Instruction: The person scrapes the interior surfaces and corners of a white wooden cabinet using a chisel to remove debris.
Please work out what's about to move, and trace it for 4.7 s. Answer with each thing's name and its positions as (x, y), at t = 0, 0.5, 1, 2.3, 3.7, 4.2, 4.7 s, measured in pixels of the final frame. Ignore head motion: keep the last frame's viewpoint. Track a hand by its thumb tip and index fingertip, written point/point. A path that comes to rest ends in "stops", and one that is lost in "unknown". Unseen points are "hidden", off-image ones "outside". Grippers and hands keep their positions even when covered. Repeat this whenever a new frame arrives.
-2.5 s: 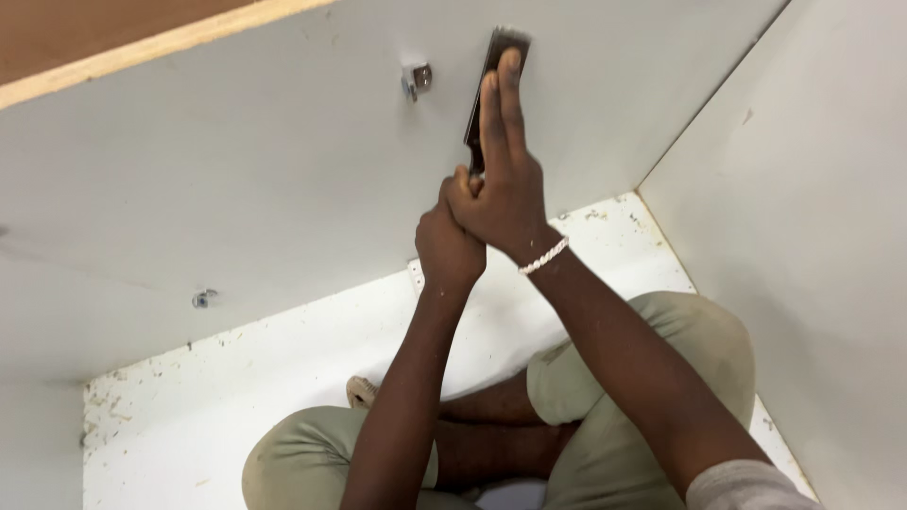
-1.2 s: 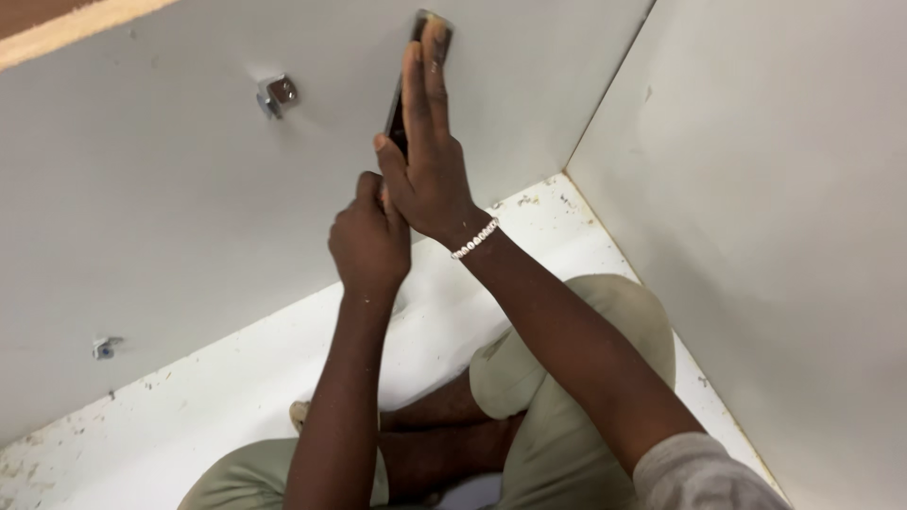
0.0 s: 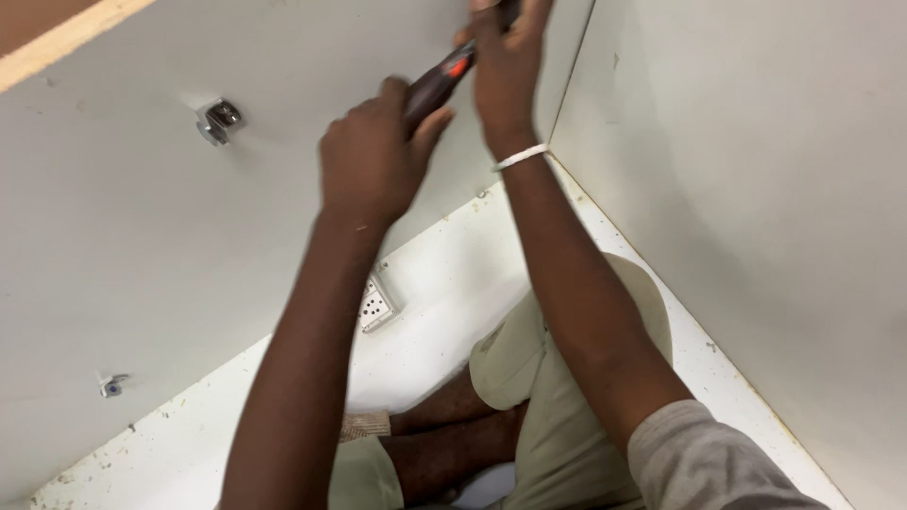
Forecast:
wide chisel with dark handle: (473, 52) (484, 4) (517, 2) outside hidden hidden (642, 220)
left hand: (449, 115)/(405, 102) (492, 26)/(451, 18) (497, 78)/(438, 74) (533, 23)/(526, 79) unknown
right hand: outside outside (487, 10)/outside (592, 53)/outside unknown

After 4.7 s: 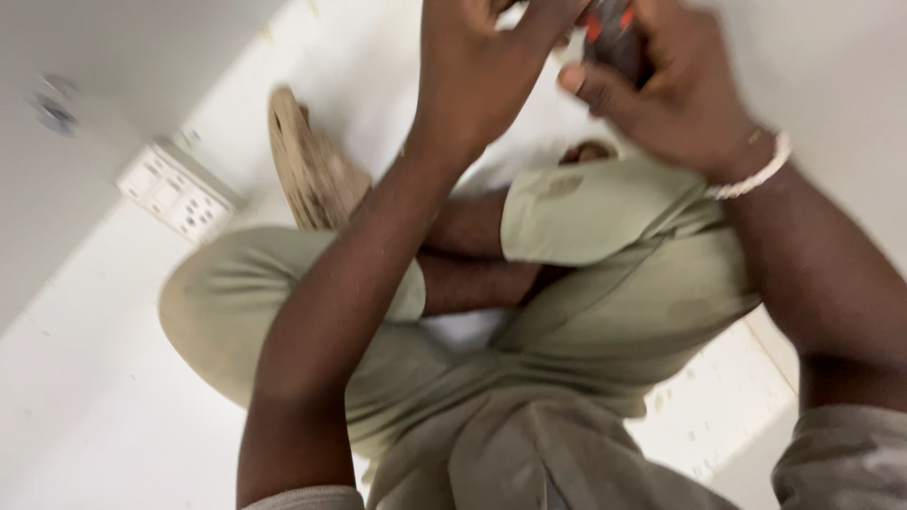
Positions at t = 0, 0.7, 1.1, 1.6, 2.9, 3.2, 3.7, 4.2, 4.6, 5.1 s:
wide chisel with dark handle: (608, 25) outside outside hidden outside hidden outside hidden hidden hidden
right hand: (568, 68)/(598, 51) outside outside outside unknown

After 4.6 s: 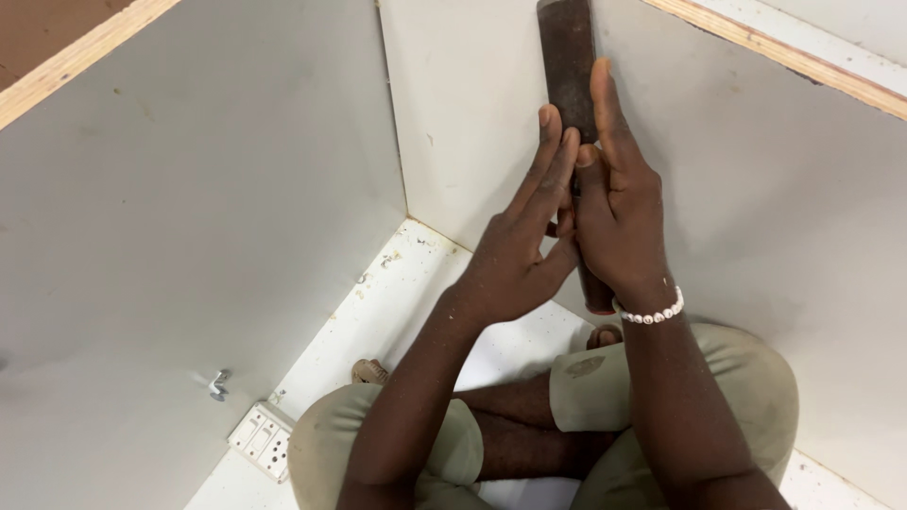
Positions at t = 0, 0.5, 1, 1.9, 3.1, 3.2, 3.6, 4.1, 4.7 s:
wide chisel with dark handle: (580, 153) (567, 139) (479, 76) (394, 102) (333, 118) (311, 133) (118, 379) (22, 366) (68, 348)
left hand: (579, 228)/(564, 133) (566, 213)/(551, 119) (525, 186)/(453, 99) (423, 174)/(351, 130) (358, 189)/(299, 137) (329, 215)/(270, 175) outside/(72, 473) outside (66, 467)/outside
right hand: (581, 135)/(602, 53) (574, 134)/(590, 52) (479, 60)/outside (382, 78)/(402, 16) (313, 60)/(318, 97) (293, 123)/(332, 96) (91, 365)/(148, 209) (10, 334)/(80, 168) (54, 330)/(118, 179)

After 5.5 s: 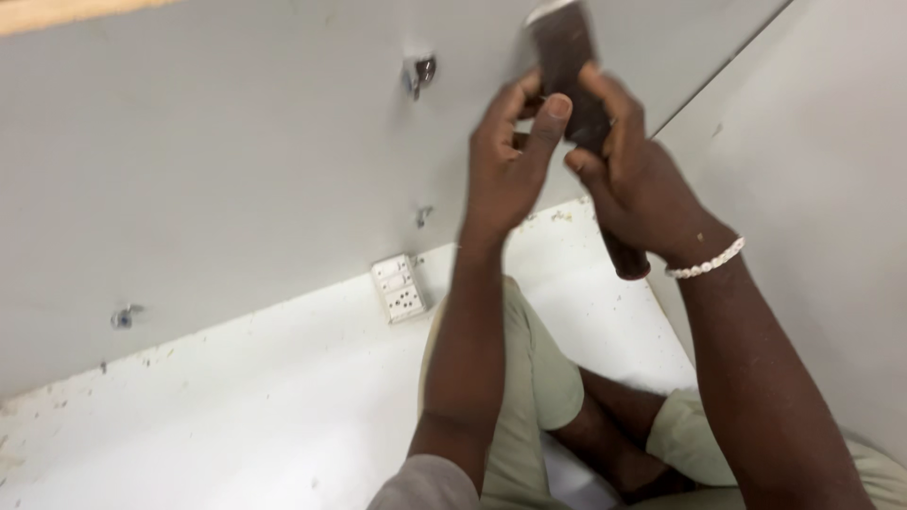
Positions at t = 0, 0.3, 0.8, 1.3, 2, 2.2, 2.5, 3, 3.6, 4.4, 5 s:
wide chisel with dark handle: (587, 139) (593, 93) (578, 63) (627, 186) (674, 239) (649, 246) (671, 222) (665, 277) (638, 286) (634, 278) (653, 282)
left hand: (566, 94)/(562, 77) (581, 68)/(588, 88) (574, 50)/(580, 64) (634, 131)/(626, 147) (664, 171)/(660, 186) (637, 174)/(637, 191) (598, 168)/(602, 177) (640, 287)/(627, 257) (622, 314)/(640, 269) (615, 313)/(632, 269) (633, 308)/(647, 268)
right hand: (570, 156)/(604, 62) (584, 121)/(614, 46) (578, 93)/(611, 29) (620, 212)/(666, 158) (658, 267)/(696, 223) (640, 301)/(661, 292) (726, 284)/(733, 246) (698, 309)/(691, 303) (639, 306)/(651, 285) (642, 295)/(647, 276) (659, 298)/(664, 279)

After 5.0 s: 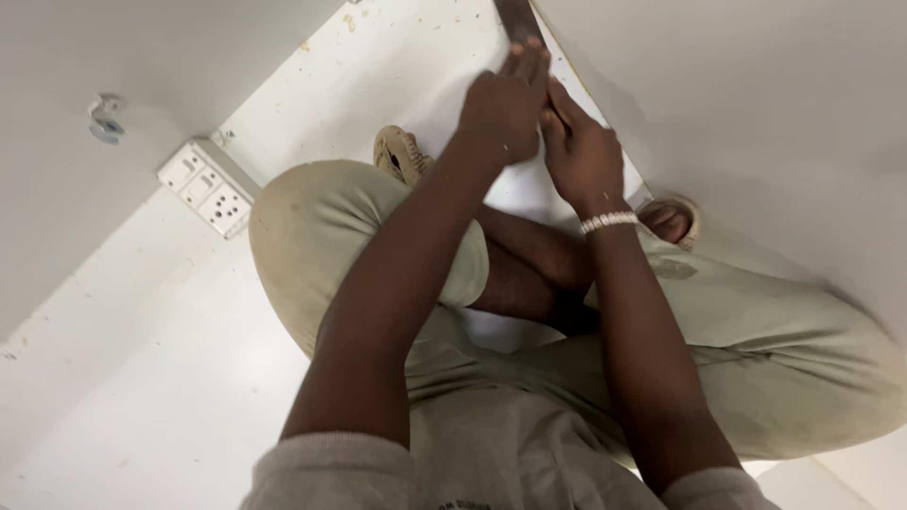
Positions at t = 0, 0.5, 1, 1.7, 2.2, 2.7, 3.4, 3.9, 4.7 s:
wide chisel with dark handle: (541, 74) (544, 104) (508, 50) (517, 68) (605, 160) (516, 81) (500, 89) (497, 76) (497, 36)
left hand: (527, 118)/(539, 43) (520, 114)/(545, 64) (492, 90)/(494, 57) (516, 89)/(505, 77) (563, 181)/(610, 123) (517, 99)/(516, 37) (507, 115)/(495, 33) (494, 93)/(496, 12) (491, 46)/outside
right hand: (542, 111)/(550, 71) (552, 139)/(556, 104) (512, 66)/(514, 59) (525, 83)/(527, 67) (616, 192)/(622, 160) (522, 109)/(524, 66) (506, 139)/(503, 100) (510, 120)/(502, 69) (504, 74)/(505, 16)

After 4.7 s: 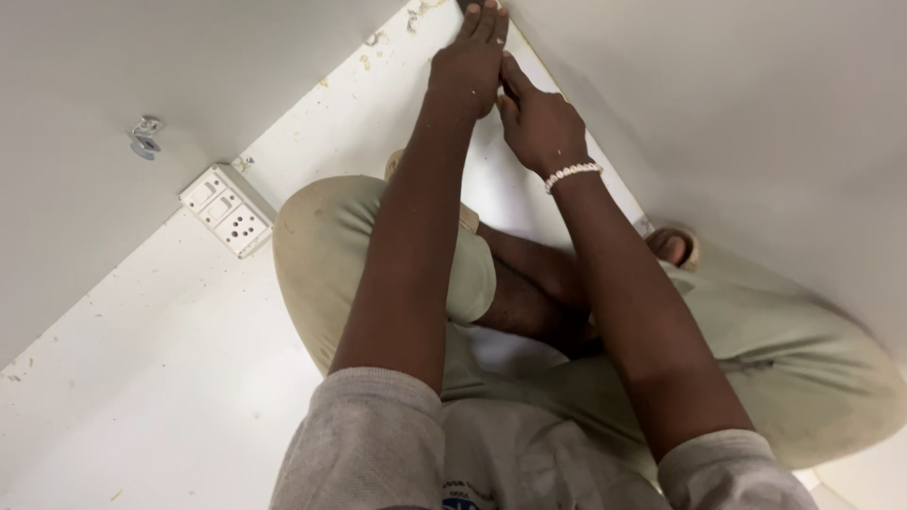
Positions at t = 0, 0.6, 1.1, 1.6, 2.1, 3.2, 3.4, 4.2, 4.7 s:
wide chisel with dark handle: (497, 68) (537, 92) (508, 50) (547, 101) (553, 101) (526, 90) (515, 64) (503, 77) (507, 91)
left hand: (491, 79)/(499, 10) (545, 114)/(539, 40) (508, 68)/(502, 2) (548, 139)/(541, 92) (542, 109)/(550, 62) (510, 81)/(514, 60) (502, 47)/(508, 16) (511, 69)/outside (481, 3)/(446, 9)
right hand: (505, 100)/(505, 49) (552, 125)/(554, 94) (520, 71)/(521, 52) (559, 134)/(560, 114) (564, 133)/(567, 115) (532, 111)/(541, 81) (519, 90)/(528, 56) (514, 131)/(522, 83) (540, 166)/(557, 111)

